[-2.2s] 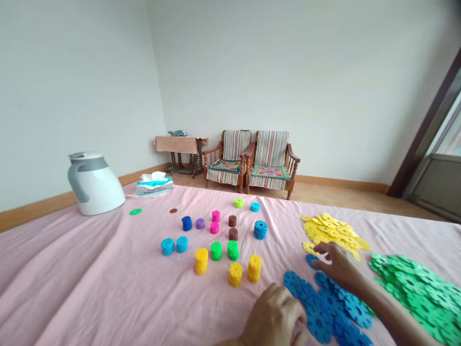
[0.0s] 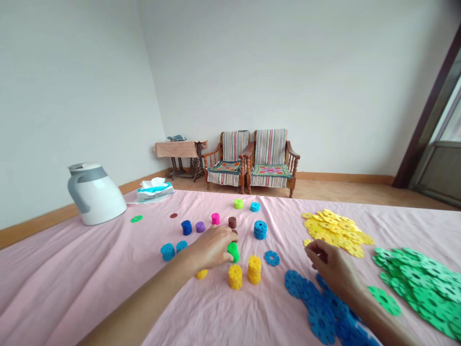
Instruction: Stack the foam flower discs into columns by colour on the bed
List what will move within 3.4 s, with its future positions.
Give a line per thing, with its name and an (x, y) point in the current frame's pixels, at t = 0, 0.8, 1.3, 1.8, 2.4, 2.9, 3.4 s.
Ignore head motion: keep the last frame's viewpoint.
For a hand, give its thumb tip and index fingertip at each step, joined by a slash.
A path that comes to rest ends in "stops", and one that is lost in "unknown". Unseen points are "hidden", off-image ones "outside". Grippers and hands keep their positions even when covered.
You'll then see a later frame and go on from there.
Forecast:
blue flower disc: hidden hidden hidden hidden (296, 282) (273, 256) (272, 256)
left hand: (231, 256)/(239, 246) (234, 256)/(235, 252) (234, 258)/(232, 256) (234, 259)/(234, 254) (295, 342)/(286, 336) outside/(289, 340) outside/(287, 341)
right hand: (306, 250)/(307, 258) (307, 253)/(307, 260) (306, 254)/(306, 262) (306, 253)/(307, 262) (302, 289)/(298, 281) (280, 249)/(280, 253) (284, 249)/(282, 252)

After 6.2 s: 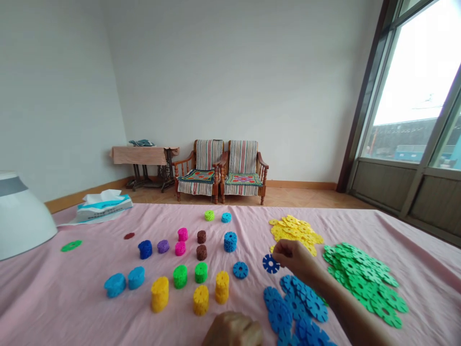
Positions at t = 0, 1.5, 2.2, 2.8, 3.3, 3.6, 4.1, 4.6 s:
blue flower disc: (271, 263) (239, 273) (239, 271) (239, 271) (239, 271) hidden hidden hidden
blue flower disc: hidden hidden hidden hidden (249, 265) (241, 269) stops
right hand: (275, 258)/(276, 262) (244, 281)/(229, 272) (278, 292)/(272, 286) (276, 299)/(276, 298) (250, 259)/(256, 264) (246, 259)/(248, 266) (261, 270)/(262, 271) (276, 294)/(276, 288)

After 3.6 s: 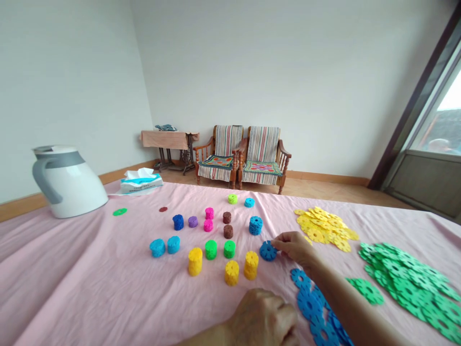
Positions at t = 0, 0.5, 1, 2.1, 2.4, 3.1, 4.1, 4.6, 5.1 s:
blue flower disc: (299, 278) (299, 278) (300, 277) (267, 249) (266, 253) (268, 251) (268, 251) (268, 251) hidden
blue flower disc: hidden hidden hidden hidden hidden hidden (290, 260) (276, 238) (266, 248)
blue flower disc: hidden hidden hidden hidden hidden hidden (291, 267) (285, 259) (285, 259)
right hand: (273, 242)/(275, 248) (289, 254)/(290, 256) (306, 279)/(306, 273) (272, 260)/(258, 240) (267, 260)/(253, 253) (274, 260)/(265, 235) (291, 262)/(296, 264) (278, 238)/(282, 241) (284, 236)/(286, 240)

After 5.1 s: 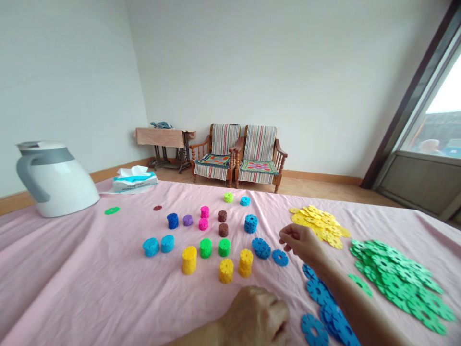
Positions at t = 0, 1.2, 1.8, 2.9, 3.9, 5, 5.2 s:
blue flower disc: (313, 330) (316, 296) (318, 298) (288, 315) (290, 318) stops
left hand: (286, 337)/(279, 331) (328, 313)/(328, 296) (317, 322)/(321, 303) (292, 334)/(291, 321) (291, 335)/(280, 319) (293, 334)/(280, 318) (295, 335)/(280, 318)
right hand: (279, 235)/(281, 238) (355, 286)/(342, 274) (329, 270)/(323, 260) (315, 268)/(314, 269) (279, 245)/(280, 248) (270, 239)/(271, 240) (271, 254)/(257, 234)

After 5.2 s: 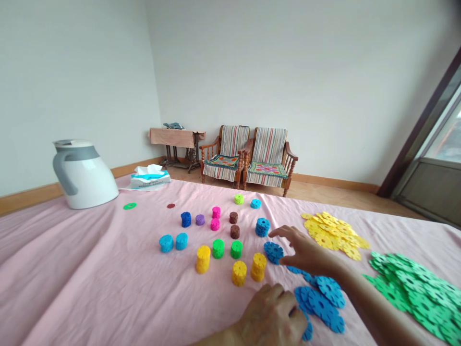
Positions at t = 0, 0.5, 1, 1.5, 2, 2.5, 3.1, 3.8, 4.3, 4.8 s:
blue flower disc: (294, 268) (294, 268) (294, 268) (294, 268) (294, 268) (293, 264) (296, 264) (286, 246) (276, 251) (275, 250)
blue flower disc: (306, 330) (307, 329) (306, 330) (306, 329) (305, 328) (304, 327) (301, 321) stops
left hand: (310, 345)/(294, 325) (307, 342)/(293, 324) (308, 344)/(293, 325) (307, 343)/(294, 326) outside/(294, 324) (306, 343)/(297, 322) (304, 344)/(304, 317) (300, 341)/(305, 318) stops
right hand: (285, 259)/(270, 237) (282, 265)/(263, 247) (273, 262)/(266, 241) (274, 257)/(266, 238) (305, 261)/(292, 259) (298, 262)/(288, 260) (302, 274)/(294, 260) (290, 252)/(290, 244) (281, 257)/(279, 248) (288, 262)/(280, 244)

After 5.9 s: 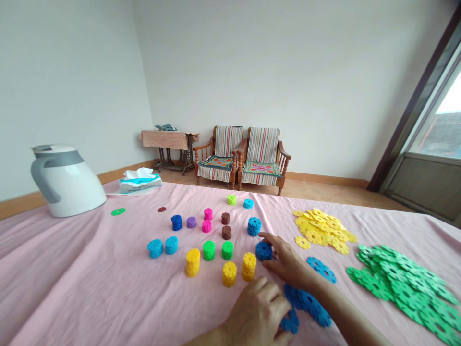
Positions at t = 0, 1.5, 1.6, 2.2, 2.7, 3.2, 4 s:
blue flower disc: (290, 320) (287, 326) (288, 326) (262, 234) (266, 245) (266, 248) (269, 251)
left hand: (291, 341)/(290, 319) outside/(288, 319) outside/(291, 325) (261, 241)/(263, 232) (264, 251)/(265, 245) (263, 257)/(275, 243) (265, 260)/(268, 257)
right hand: (269, 262)/(259, 236) (316, 248)/(310, 240) (315, 249)/(309, 241) (316, 250)/(309, 242) stops

